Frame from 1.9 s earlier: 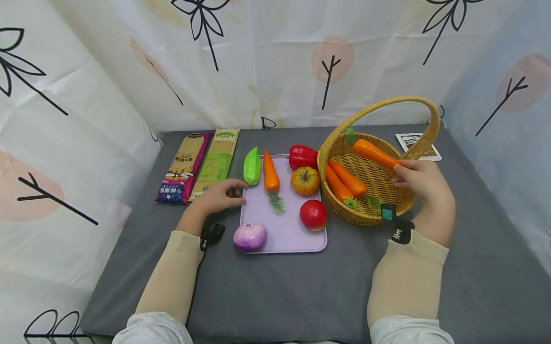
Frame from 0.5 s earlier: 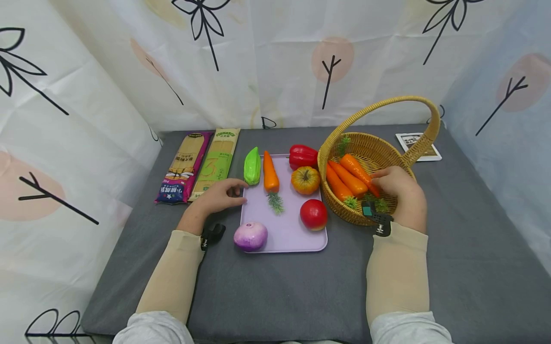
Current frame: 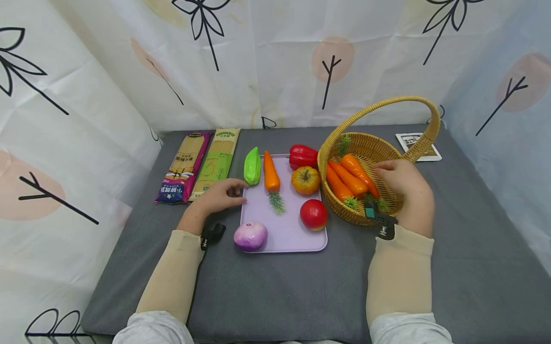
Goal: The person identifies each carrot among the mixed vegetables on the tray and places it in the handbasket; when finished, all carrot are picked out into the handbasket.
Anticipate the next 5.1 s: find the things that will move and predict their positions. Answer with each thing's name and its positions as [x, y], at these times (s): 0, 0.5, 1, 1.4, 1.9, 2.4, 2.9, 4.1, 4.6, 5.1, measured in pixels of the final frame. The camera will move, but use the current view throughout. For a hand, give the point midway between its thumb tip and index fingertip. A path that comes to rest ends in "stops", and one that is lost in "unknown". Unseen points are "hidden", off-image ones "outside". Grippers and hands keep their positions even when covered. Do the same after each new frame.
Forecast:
orange carrot with green top: [270, 174] [270, 174] [270, 174] [270, 174] [270, 174] [270, 174] [271, 171] [270, 173] [272, 157] [287, 136]
right hand: [376, 168] [387, 151] [364, 145] [314, 154] [273, 170] [261, 181] [268, 182] [273, 180] [278, 161] [299, 147]

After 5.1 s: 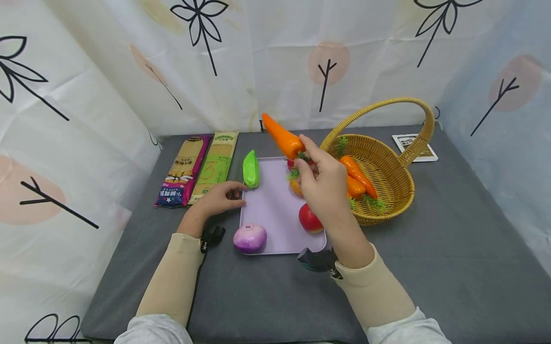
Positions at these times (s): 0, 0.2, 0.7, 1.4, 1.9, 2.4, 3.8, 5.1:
orange carrot with green top: [284, 138] [291, 134] [317, 127] [407, 125] [438, 137] [414, 139] [367, 162] [368, 170]
right hand: [296, 148] [305, 146] [345, 140] [451, 139] [486, 147] [447, 145] [383, 163] [388, 169]

